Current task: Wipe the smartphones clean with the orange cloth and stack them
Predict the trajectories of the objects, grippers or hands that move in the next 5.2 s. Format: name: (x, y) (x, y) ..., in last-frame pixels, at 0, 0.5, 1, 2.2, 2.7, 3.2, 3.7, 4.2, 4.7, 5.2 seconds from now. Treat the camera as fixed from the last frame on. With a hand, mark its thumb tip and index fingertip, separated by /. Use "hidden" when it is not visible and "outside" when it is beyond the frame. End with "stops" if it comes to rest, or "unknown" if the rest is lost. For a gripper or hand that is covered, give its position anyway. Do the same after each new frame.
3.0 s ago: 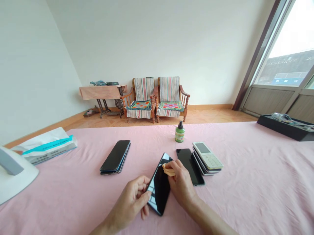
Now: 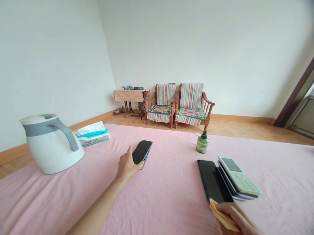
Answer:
orange cloth: hidden hidden hidden (199, 213) (188, 186) (188, 177) (188, 176) (184, 171) (177, 173) (176, 172)
black smartphone with chipped corners: (141, 152) (144, 155) (168, 175) (183, 196) stops
left hand: (140, 161)/(130, 146) (141, 166)/(136, 151) (159, 193)/(158, 168) outside/(178, 197) outside/(178, 197) outside/(179, 196) outside/(179, 196) outside/(179, 196) stops

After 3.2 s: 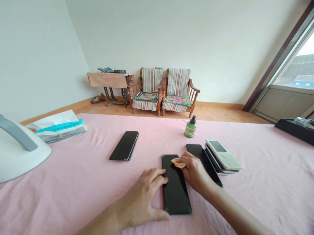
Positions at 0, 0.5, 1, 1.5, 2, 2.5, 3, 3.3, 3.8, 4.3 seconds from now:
orange cloth: (179, 163) (178, 162) (174, 158) (167, 160) (166, 159) (164, 162) (165, 159) (168, 157) (170, 157) (173, 181)
right hand: (183, 164)/(176, 169) (184, 164)/(176, 168) (178, 159)/(169, 161) (175, 160)/(166, 162) (169, 159)/(163, 163) (169, 160)/(163, 164) (169, 159)/(163, 164) (172, 158)/(165, 162) (172, 158)/(165, 161) (182, 184)/(169, 182)

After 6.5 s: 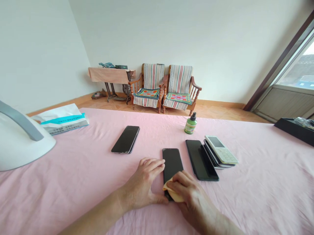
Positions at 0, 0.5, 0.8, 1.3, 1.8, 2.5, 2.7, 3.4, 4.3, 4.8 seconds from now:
orange cloth: (173, 192) (171, 191) (172, 197) (170, 183) (170, 193) (171, 184) (173, 182) (183, 202) (192, 198) (193, 190)
left hand: (169, 205)/(169, 169) (167, 201)/(168, 170) (168, 202)/(169, 170) (169, 207)/(168, 170) (169, 207)/(170, 171) (169, 205)/(169, 170) (169, 204)/(169, 170) (168, 207)/(170, 171) (174, 206)/(170, 172) (175, 209)/(173, 179)
right hand: (174, 194)/(166, 197) (173, 193)/(165, 198) (170, 194)/(164, 198) (171, 185)/(162, 187) (168, 190)/(161, 192) (171, 182)/(163, 185) (173, 184)/(164, 185) (179, 201)/(172, 209) (189, 198)/(182, 205) (192, 187)/(183, 190)

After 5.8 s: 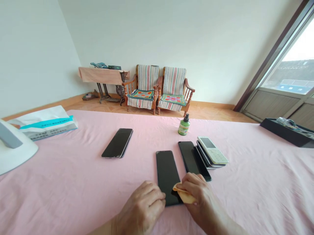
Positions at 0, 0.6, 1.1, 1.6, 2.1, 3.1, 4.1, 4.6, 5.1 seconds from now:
orange cloth: (184, 195) (181, 178) (181, 181) (179, 177) (182, 190) (180, 207) (184, 209) (178, 206) (169, 207)
left hand: (166, 202)/(170, 208) (165, 201)/(168, 211) (165, 202)/(169, 210) (163, 202)/(164, 207) (160, 205)/(166, 205) (154, 214)/(166, 205) (150, 213)/(165, 204) (150, 215)/(166, 207) (153, 216)/(165, 210)
right hand: (183, 190)/(175, 193) (179, 173)/(176, 179) (181, 175)/(176, 182) (180, 174)/(173, 177) (184, 189)/(174, 188) (180, 199)/(171, 201) (186, 203)/(173, 201) (177, 201)/(168, 205) (168, 205)/(161, 212)

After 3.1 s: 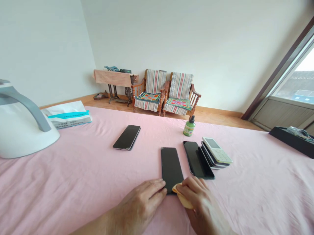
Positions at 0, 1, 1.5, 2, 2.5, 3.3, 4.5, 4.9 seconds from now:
orange cloth: (183, 197) (186, 198) (180, 195) (172, 195) (173, 188) (172, 189) (166, 169) (167, 168)
right hand: (182, 190)/(174, 191) (188, 194)/(176, 191) (180, 191)/(171, 193) (171, 193)/(165, 198) (172, 185)/(166, 190) (169, 186)/(163, 190) (168, 169)/(161, 172) (170, 167)/(163, 168)

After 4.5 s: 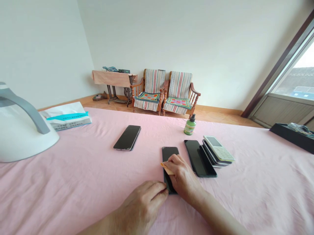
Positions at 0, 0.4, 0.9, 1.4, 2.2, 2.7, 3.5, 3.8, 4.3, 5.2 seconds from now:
orange cloth: (167, 169) (169, 168) (179, 173) (173, 200) (177, 201) (175, 202) (179, 201) (179, 202) (175, 200) (188, 192)
left hand: (160, 200)/(172, 196) (159, 200)/(173, 195) (157, 200)/(170, 195) (149, 199)/(168, 192) (149, 199)/(168, 193) (151, 199)/(168, 196) (150, 198)/(167, 201) (152, 197)/(166, 205) (152, 199)/(168, 204) (148, 200)/(168, 198)
right hand: (170, 169)/(163, 172) (172, 167)/(164, 168) (178, 173)/(175, 180) (173, 195)/(165, 203) (177, 197)/(169, 204) (178, 199)/(171, 206) (180, 198)/(173, 205) (179, 200)/(171, 207) (176, 198)/(165, 204) (191, 193)/(183, 196)

